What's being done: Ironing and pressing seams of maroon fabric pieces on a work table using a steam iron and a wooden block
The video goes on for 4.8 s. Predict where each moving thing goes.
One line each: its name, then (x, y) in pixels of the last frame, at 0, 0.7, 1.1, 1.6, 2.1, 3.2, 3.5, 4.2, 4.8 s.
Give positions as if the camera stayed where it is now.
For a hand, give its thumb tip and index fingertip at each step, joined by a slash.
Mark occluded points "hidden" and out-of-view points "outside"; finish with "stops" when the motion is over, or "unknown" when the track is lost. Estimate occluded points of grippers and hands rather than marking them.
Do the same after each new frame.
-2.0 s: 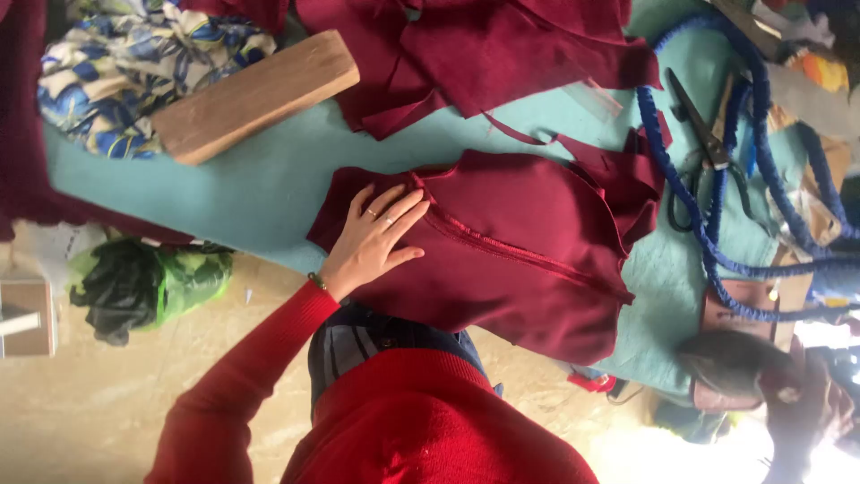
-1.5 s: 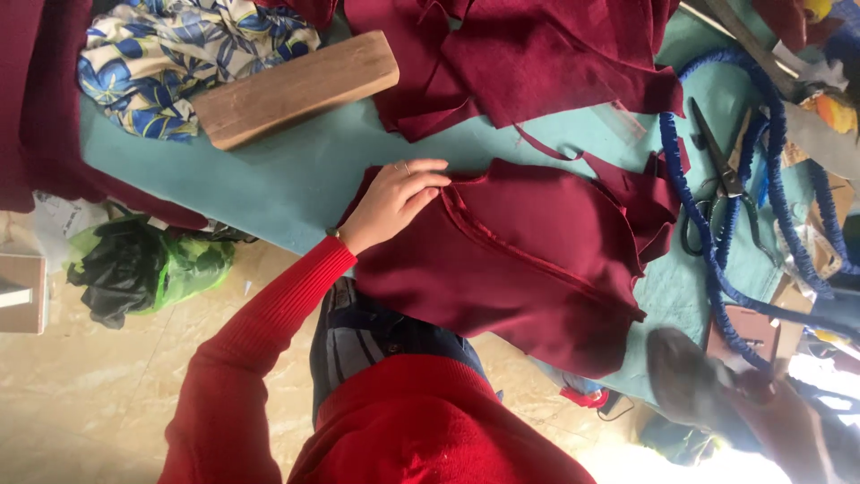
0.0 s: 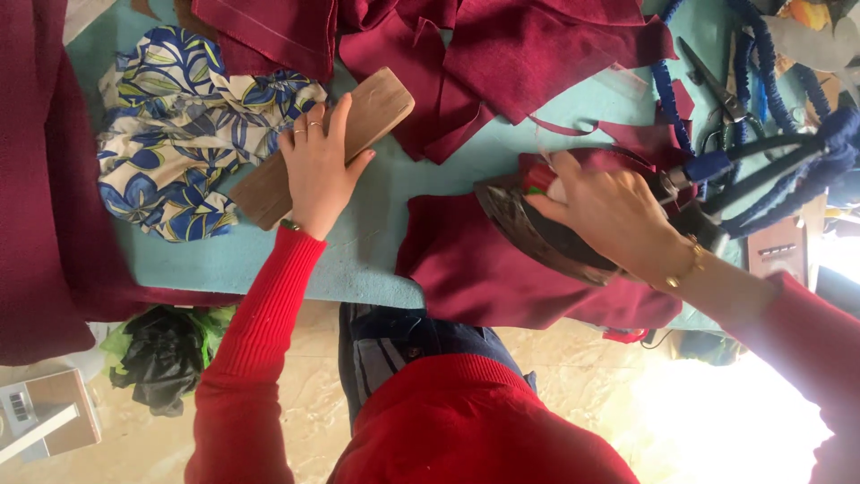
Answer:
steam iron: (564, 222) (651, 303) (758, 323) (788, 289) stops
wooden block: (322, 148) (457, 205) (462, 199) (309, 156) stops
maroon fabric panel with curved seam: (517, 269) (517, 269) (517, 269) (517, 269) (528, 249) (535, 283) (495, 251) (490, 256) (509, 271)
left hand: (370, 149)/(344, 96) (486, 237)/(513, 183) (485, 224)/(512, 170) (351, 159)/(332, 100) (643, 200)/(681, 173) (587, 210)/(573, 202) (502, 181)/(481, 185) (497, 172)/(503, 174) (568, 213)/(555, 191)
right hand: (530, 199)/(563, 161) (662, 324)/(674, 260) (794, 305)/(800, 316) (828, 282)/(836, 281) (667, 265)/(681, 259) (734, 307)/(717, 302) (627, 249)/(631, 248) (624, 271)/(632, 268) (632, 279)/(629, 273)

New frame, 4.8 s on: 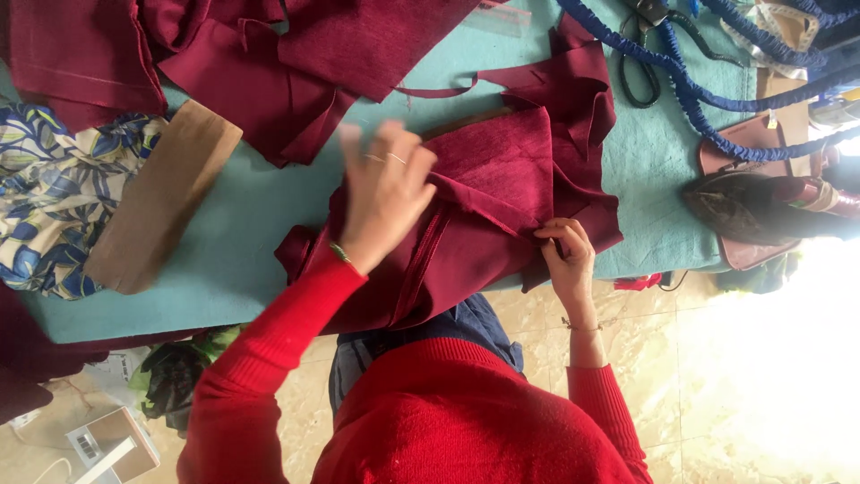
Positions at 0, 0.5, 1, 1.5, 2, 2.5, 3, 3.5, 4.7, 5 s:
steam iron: (766, 206) (766, 206) (766, 206) (766, 206) (766, 206) (766, 206) (766, 206) (766, 206) (696, 226) (597, 211)
maroon fabric panel with curved seam: (430, 255) (426, 245) (428, 246) (412, 250) (413, 253) (412, 256) (416, 250) (411, 248) (398, 247) (392, 255)
left hand: (433, 190)/(406, 171) (439, 213)/(456, 199) (449, 200)/(442, 174) (418, 182)/(408, 177) (423, 221)/(434, 203) (437, 192)/(433, 190) (432, 218)/(441, 191) (491, 275)/(499, 214) (496, 280)/(500, 211) (500, 275)/(494, 213)
right hand: (545, 241)/(537, 235) (554, 236)/(540, 235) (537, 236)/(547, 227) (529, 226)/(538, 218) (524, 221)/(525, 209) (496, 227)/(489, 212) (509, 253)/(521, 229) (520, 252)/(532, 225) (715, 229)/(722, 191) (608, 244)/(631, 208)

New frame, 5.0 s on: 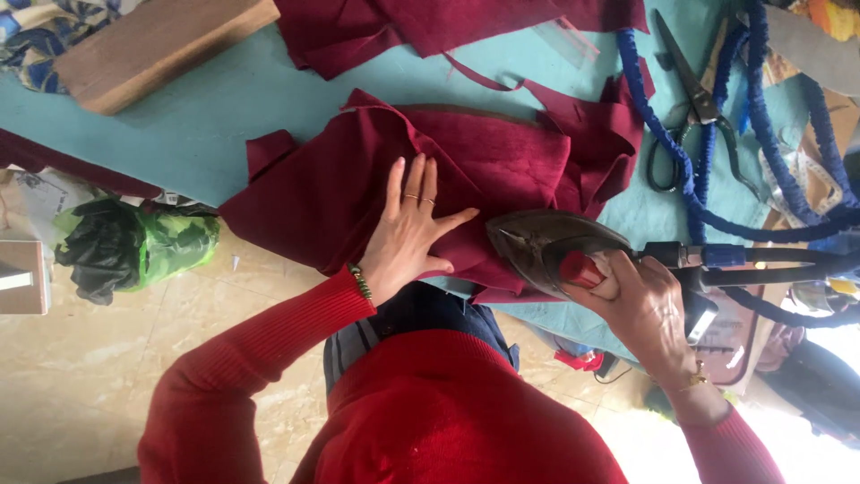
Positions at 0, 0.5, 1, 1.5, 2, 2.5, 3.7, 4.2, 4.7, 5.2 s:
steam iron: (571, 258) (527, 226) (481, 195) (468, 183) (531, 241) (511, 211) (707, 338) (732, 336) (725, 329) (725, 329)
wooden block: (165, 44) (165, 44) (165, 44) (165, 44) (165, 44) (172, 31) (513, 225) (498, 193) (193, 38) (192, 51)
maroon fabric panel with curved seam: (363, 202) (371, 202) (373, 206) (369, 195) (376, 193) (382, 189) (382, 189) (382, 189) (385, 199) (388, 199)
left hand: (454, 270)/(477, 208) (418, 183)/(429, 162) (379, 126)/(397, 120) (356, 104)/(360, 97) (356, 106)/(364, 94) (255, 61)/outside (513, 282)/(584, 251) (503, 251)/(581, 201) (253, 55)/outside (331, 159)/(309, 148)
right hand: (565, 287)/(601, 263) (530, 241)/(569, 225) (484, 210)/(530, 186) (472, 195)/(519, 172) (534, 261)/(577, 248) (505, 228)/(546, 201) (706, 339)/(738, 327) (763, 327)/(786, 290) (509, 220)/(516, 211) (524, 262)/(532, 260)

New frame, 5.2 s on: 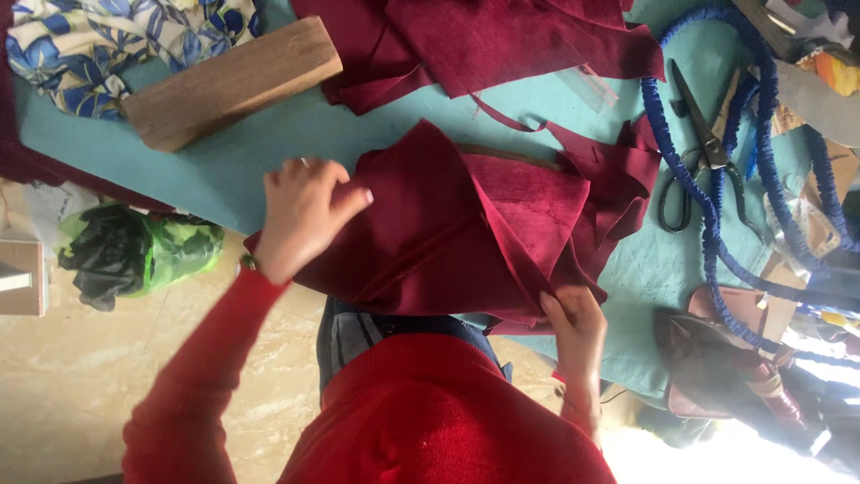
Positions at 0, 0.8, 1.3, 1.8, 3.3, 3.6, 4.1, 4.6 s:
steam iron: (736, 376) (736, 376) (736, 376) (728, 371) (557, 263) (561, 261) (530, 245) (493, 209)
maroon fabric panel with curved seam: (417, 235) (432, 260) (434, 260) (428, 254) (421, 262) (425, 260) (419, 259) (416, 262)
left hand: (364, 195)/(342, 183) (472, 217)/(504, 201) (469, 250)/(487, 212) (484, 296)/(504, 235) (466, 257)/(466, 199) (465, 261)/(466, 200) (460, 245)/(445, 182) (430, 230)/(418, 170)
right hand: (543, 298)/(551, 296) (538, 310)/(550, 296) (707, 344)/(764, 340) (722, 378)/(753, 348) (564, 267)/(589, 235) (568, 266)/(594, 234) (539, 242)/(567, 212) (497, 195)/(525, 170)

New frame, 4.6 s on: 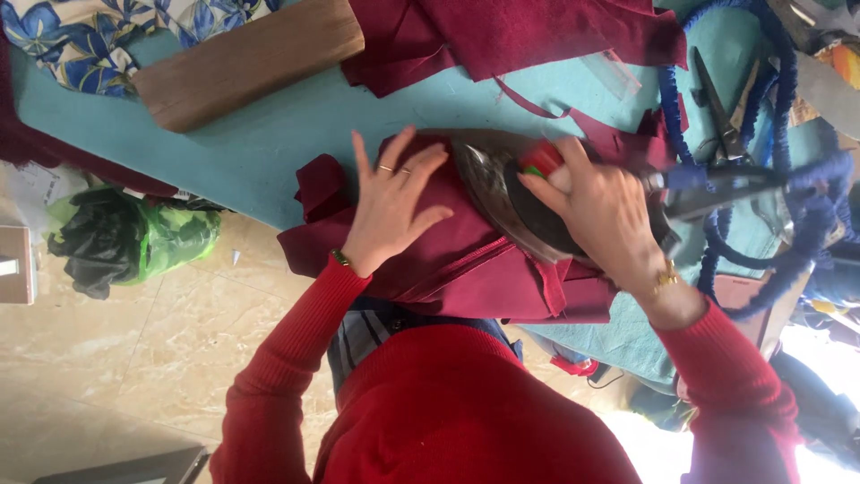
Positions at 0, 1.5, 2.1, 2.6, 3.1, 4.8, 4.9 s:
steam iron: (531, 195) (472, 214) (661, 333) (750, 360) (723, 369) hidden hidden
wooden block: (247, 62) (252, 59) (361, 60) (510, 196) (360, 59) (260, 58) (260, 58)
maroon fabric panel with curved seam: (443, 249) (457, 248) (457, 248) (457, 248) (457, 248) hidden (573, 48)
left hand: (459, 217)/(446, 154) (296, 83)/(245, 25) (383, 113)/(364, 27) (499, 240)/(546, 185) (379, 98)/(372, 25) unknown
right hand: (528, 182)/(557, 155) (443, 227)/(480, 188) (691, 330)/(676, 317) (789, 355)/(782, 349) (746, 379)/(774, 358) unknown

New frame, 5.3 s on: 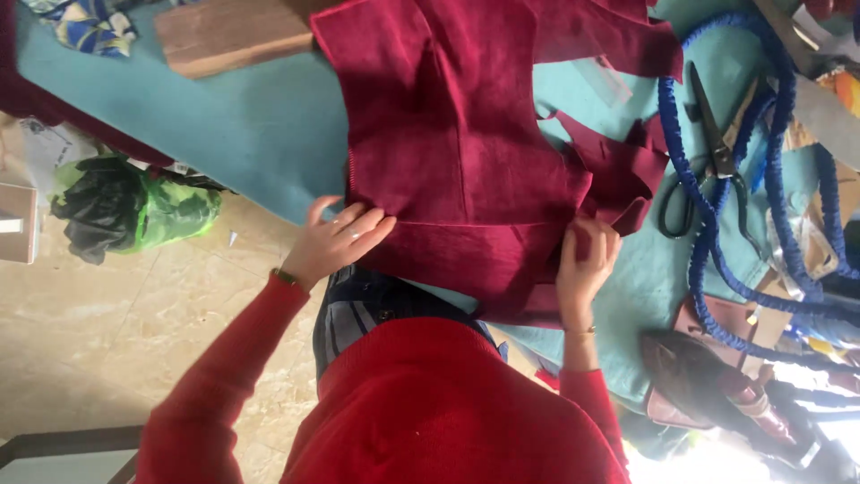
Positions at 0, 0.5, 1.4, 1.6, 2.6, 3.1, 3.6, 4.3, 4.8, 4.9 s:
maroon fabric panel with curved seam: (450, 114) (445, 124) (443, 120) (440, 120) (437, 157) (367, 98) outside outside stops
long maroon fabric panel: hidden hidden hidden hidden outside outside outside outside (429, 163) (427, 168)
left hand: (377, 223)/(390, 221) (366, 197)/(356, 210) (383, 228)/(364, 204) (487, 274)/(497, 233) (317, 221)/(350, 200) (167, 72)/(165, 73) outside outside (382, 200)/(391, 186) (379, 201)/(385, 181)
right hand: (571, 229)/(578, 222) (575, 206)/(553, 223) (565, 220)/(561, 219) (574, 221)/(572, 211) (479, 200)/(499, 185) (110, 117)/(100, 92) outside (515, 40)/(527, 36) (557, 292)/(566, 272) (569, 292)/(566, 277)

